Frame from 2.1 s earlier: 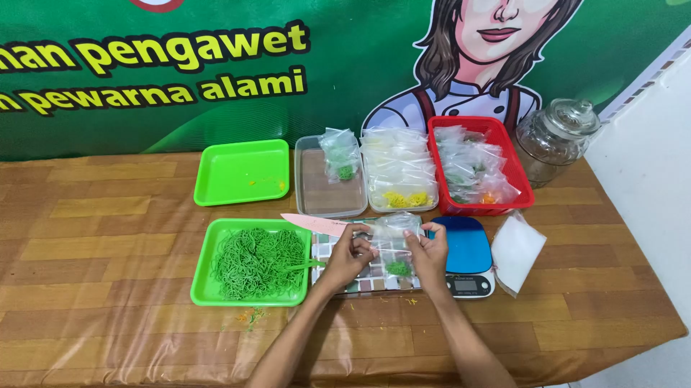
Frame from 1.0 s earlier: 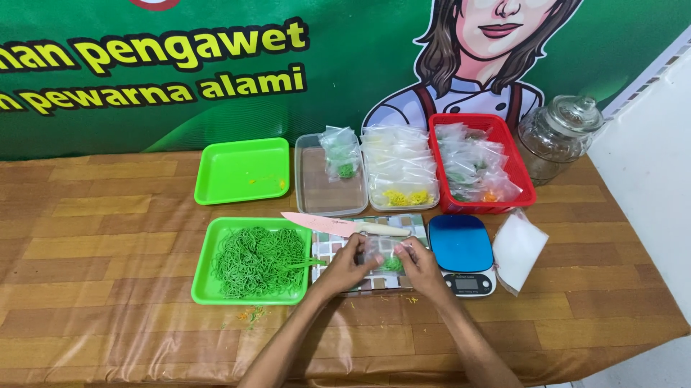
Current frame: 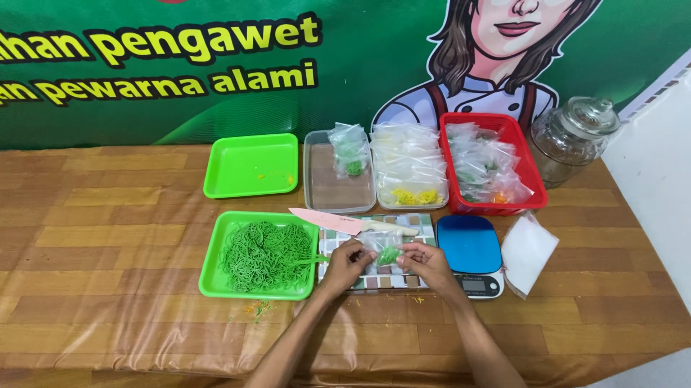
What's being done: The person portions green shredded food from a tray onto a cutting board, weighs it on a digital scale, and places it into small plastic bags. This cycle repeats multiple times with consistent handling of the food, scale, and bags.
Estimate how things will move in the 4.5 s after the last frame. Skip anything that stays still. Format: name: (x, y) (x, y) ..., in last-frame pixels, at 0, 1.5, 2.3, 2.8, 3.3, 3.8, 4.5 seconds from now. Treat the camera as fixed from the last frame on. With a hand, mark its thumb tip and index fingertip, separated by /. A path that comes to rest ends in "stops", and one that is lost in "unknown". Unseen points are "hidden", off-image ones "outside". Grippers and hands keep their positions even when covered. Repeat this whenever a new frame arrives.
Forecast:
small plastic bag of green noodles: (384, 249) (353, 166) stops
left hand: (374, 259)/(367, 262) (348, 179)/(326, 157) (312, 262)/(312, 256) (351, 243)/(341, 248) (394, 252)/(387, 248) (395, 273)/(394, 241) (300, 279)/(297, 236)
right hand: (397, 261)/(398, 246) (366, 166)/(370, 157) (388, 253)/(391, 251) (390, 253)/(392, 251) (396, 259)/(391, 238) (387, 258)/(392, 233) (387, 258)/(384, 253)

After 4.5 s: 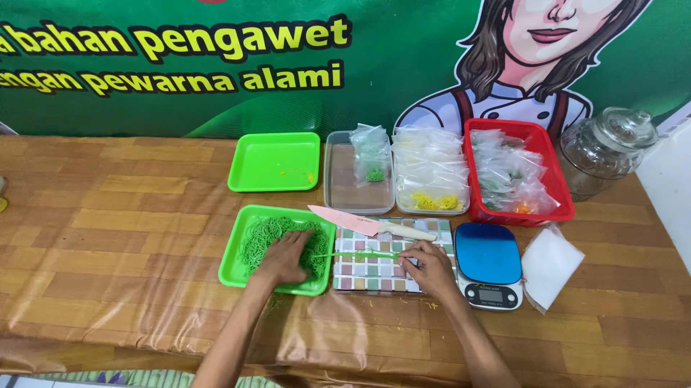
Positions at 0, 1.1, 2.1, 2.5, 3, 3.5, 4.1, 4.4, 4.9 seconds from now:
portion of green noodles: (367, 254) (368, 255) (370, 254) (365, 255) (377, 253) (367, 255) (385, 254) (392, 255) (385, 253)
left hand: (314, 277)/(313, 234) (319, 244)/(314, 245) (427, 259)/(416, 235) (428, 279)/(417, 237) (358, 262)/(361, 254) (344, 263)/(347, 256) (357, 261)/(358, 255) (359, 261)/(361, 256) (361, 257)/(361, 252)
right hand: (402, 262)/(399, 257) (402, 262)/(400, 258) (406, 265)/(417, 241) (406, 259)/(410, 250) (376, 269)/(388, 238) (380, 257)/(379, 255) (414, 258)/(412, 253) (410, 241)/(416, 218) (399, 255)/(410, 251)

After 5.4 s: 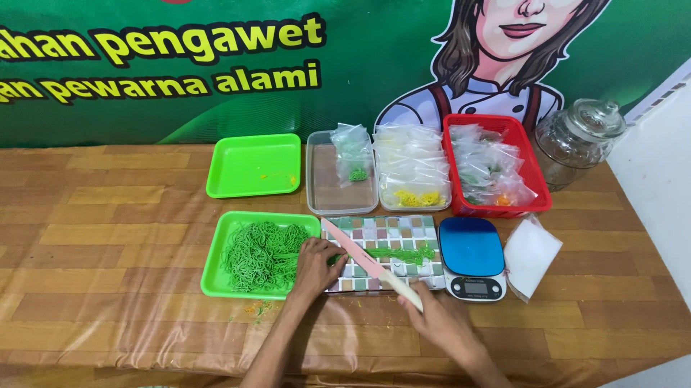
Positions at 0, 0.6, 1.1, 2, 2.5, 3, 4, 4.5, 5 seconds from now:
pink knife with white handle: (376, 269) (351, 250) (352, 228) stops
portion of green noodles: (397, 254) (394, 253) (393, 255) (395, 255) (424, 249) (476, 243) stops
pack of empty plastic bags: (531, 255) (531, 255) (531, 255) (531, 255) (531, 255) (531, 255) (531, 255) (537, 250) (542, 247)
left hand: (347, 257)/(344, 251) (344, 266)/(346, 262) (372, 261)/(373, 258) (380, 258)/(383, 253) (360, 260)/(362, 253) stops
right hand: (405, 303)/(409, 295) (369, 283)/(371, 258) (396, 236)/(390, 225) (389, 265)/(398, 246) (420, 247)/(420, 238) (476, 236)/(482, 227) (524, 275)/(526, 270) (516, 290)/(519, 276) (518, 274)/(520, 268)

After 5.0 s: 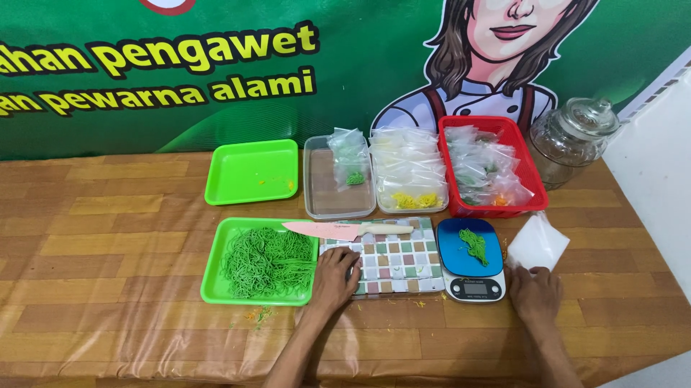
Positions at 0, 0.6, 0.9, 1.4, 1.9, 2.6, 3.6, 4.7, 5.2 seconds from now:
small clear plastic bag: hidden hidden hidden (525, 279) (549, 291) (374, 279) (391, 261) (391, 253) (390, 258)
pack of empty plastic bags: (537, 246) (531, 255) (530, 254) (529, 255) (533, 260) stops
left hand: (358, 263)/(359, 254) (357, 263)/(359, 254) (357, 264)/(359, 254) (357, 264)/(358, 254) (357, 264)/(358, 254) (375, 291)/(373, 251) (405, 273)/(385, 267) (391, 268)/(393, 263) (384, 262)/(385, 254)
right hand: (516, 274)/(518, 268) (513, 288)/(517, 296) (506, 275)/(513, 269) (529, 269)/(535, 259) (595, 284)/(603, 269) (366, 270)/(361, 248) (397, 250)/(399, 237) (396, 258)/(401, 234) (400, 259)/(406, 232)

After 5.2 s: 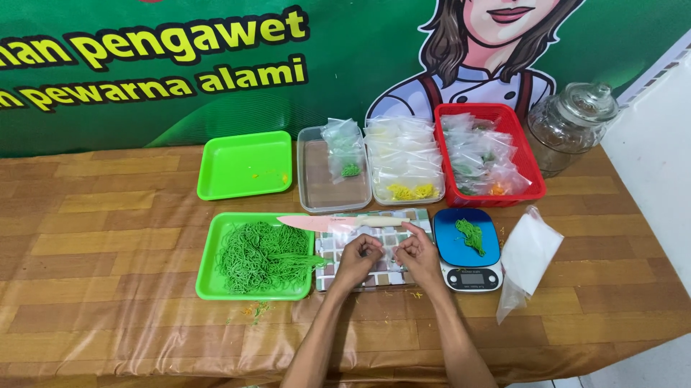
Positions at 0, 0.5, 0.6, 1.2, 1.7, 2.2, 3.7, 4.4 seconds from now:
portion of green noodles: (471, 235) (471, 235) (471, 235) (468, 228) (422, 241) (393, 248) (388, 265) (384, 246)
small clear plastic bag: (387, 250) (380, 247) (381, 247) (390, 253) (383, 246) (384, 248) (387, 249) (389, 233)
left hand: (381, 254)/(382, 245) (369, 245)/(373, 238) (372, 247)/(375, 238) (386, 257)/(391, 248) (386, 251)/(385, 248) (387, 249)/(387, 247) (368, 252)/(367, 244) (387, 258)/(379, 229)
right hand: (397, 251)/(403, 223) (432, 238)/(444, 222) (449, 239)/(472, 227) (470, 235)/(477, 231) (426, 251)/(431, 244) (388, 256)/(389, 252) (400, 243)/(400, 244) (395, 233)/(405, 199)

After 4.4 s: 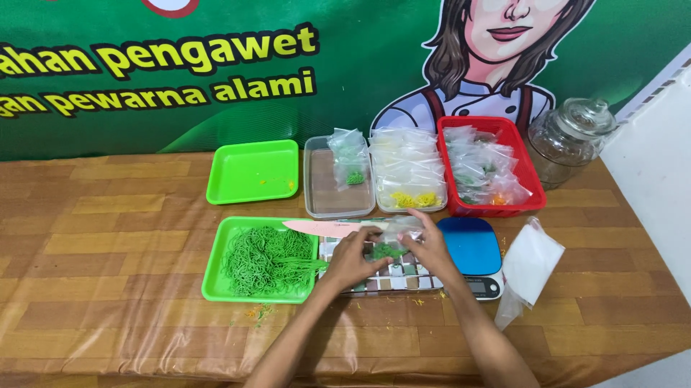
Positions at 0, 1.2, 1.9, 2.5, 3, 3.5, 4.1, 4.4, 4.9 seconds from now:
portion of green noodles: (387, 252) (383, 261) (384, 265) (382, 254) (365, 220) (355, 183) (354, 184) stops
small clear plastic bag: (391, 240) (383, 242) (387, 261) (381, 251) (364, 221) (355, 178) (353, 180) (352, 185) (352, 185)
left hand: (390, 265)/(381, 236) (366, 240)/(368, 240) (371, 264)/(374, 260) (379, 271)/(371, 248) (349, 232)/(346, 228) (342, 189)/(338, 181) (349, 194)/(335, 182) (352, 245)/(341, 214) (320, 271)/(321, 256)
right hand: (397, 240)/(406, 207) (393, 248)/(407, 248) (403, 272)/(396, 253) (393, 257)/(402, 232) (380, 227)/(379, 197) (371, 186)/(364, 169) (366, 188)/(361, 169) (383, 234)/(382, 215) (389, 261)/(393, 238)

